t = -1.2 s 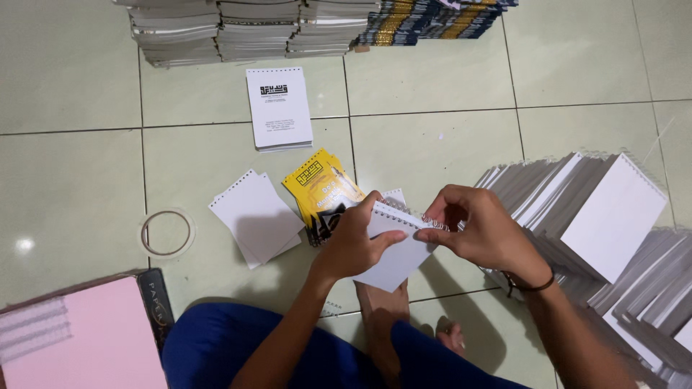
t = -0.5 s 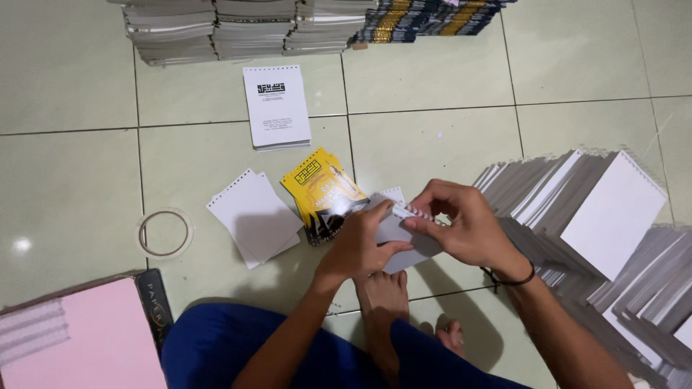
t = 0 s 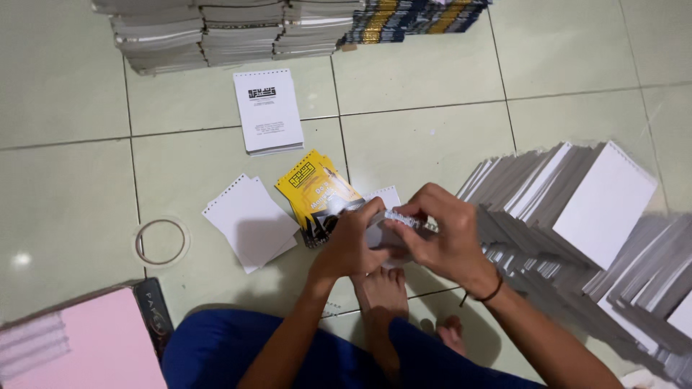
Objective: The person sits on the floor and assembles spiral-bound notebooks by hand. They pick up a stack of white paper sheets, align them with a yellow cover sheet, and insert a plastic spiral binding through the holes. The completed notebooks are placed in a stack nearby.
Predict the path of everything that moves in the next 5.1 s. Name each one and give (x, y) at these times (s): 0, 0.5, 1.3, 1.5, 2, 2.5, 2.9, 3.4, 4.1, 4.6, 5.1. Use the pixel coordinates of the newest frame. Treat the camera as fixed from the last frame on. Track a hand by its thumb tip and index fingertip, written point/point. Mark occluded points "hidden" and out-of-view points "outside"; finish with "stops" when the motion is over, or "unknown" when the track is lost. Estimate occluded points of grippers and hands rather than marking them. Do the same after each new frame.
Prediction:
white spiral-bound notebook: (391, 233) (409, 216) (648, 208) (654, 199) (596, 221) stops
block of white punched pages with black logo: (268, 109) (268, 109) (268, 109) (268, 109) (268, 109) (268, 109) (274, 109) (300, 111) (340, 209) (338, 217) (326, 202)
left hand: (390, 248)/(387, 223) (406, 230)/(384, 203) (584, 280)/(589, 205) (577, 242)/(635, 202) (324, 180)/(317, 169) (202, 161)/(202, 153) (197, 157)/(195, 149) (215, 155)/(211, 147) (312, 200)/(304, 200) (320, 206)/(311, 203) (319, 200)/(299, 184)
right hand: (389, 222)/(398, 215) (426, 190)/(444, 170) (667, 228)/outside (646, 231)/(677, 199) (384, 201)/(376, 180) (252, 163)/(227, 150) (260, 166)/(243, 158) (292, 123)/(302, 111) (321, 206)/(327, 192) (320, 212)/(335, 200) (324, 209)/(323, 191)

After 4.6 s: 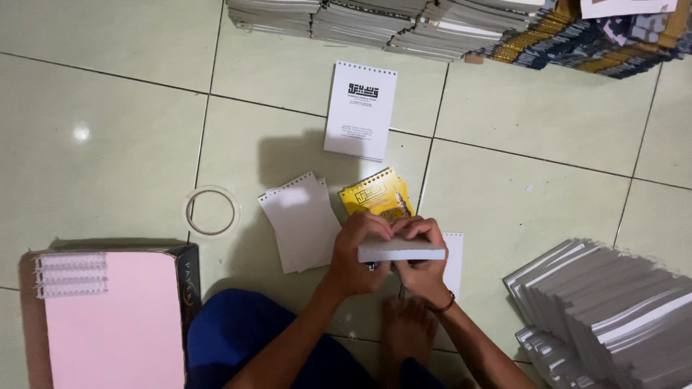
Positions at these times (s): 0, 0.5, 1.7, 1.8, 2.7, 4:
block of white punched pages with black logo: (401, 251) (391, 224) (311, 165) (311, 164) (330, 198) hidden
yellow printed cover sheet: (381, 203) (381, 203) (380, 214) (381, 214) (406, 214) (216, 190)
left hand: (395, 248)/(387, 243) (390, 232)/(373, 202) (312, 181)/(286, 170) (311, 181)/(286, 172) (339, 208)/(308, 184) (215, 214)/(147, 219)
right hand: (387, 245)/(409, 238) (392, 242)/(397, 220) (389, 241)/(417, 224) (389, 240)/(417, 226) (430, 248)/(422, 264) (312, 249)/(331, 237)

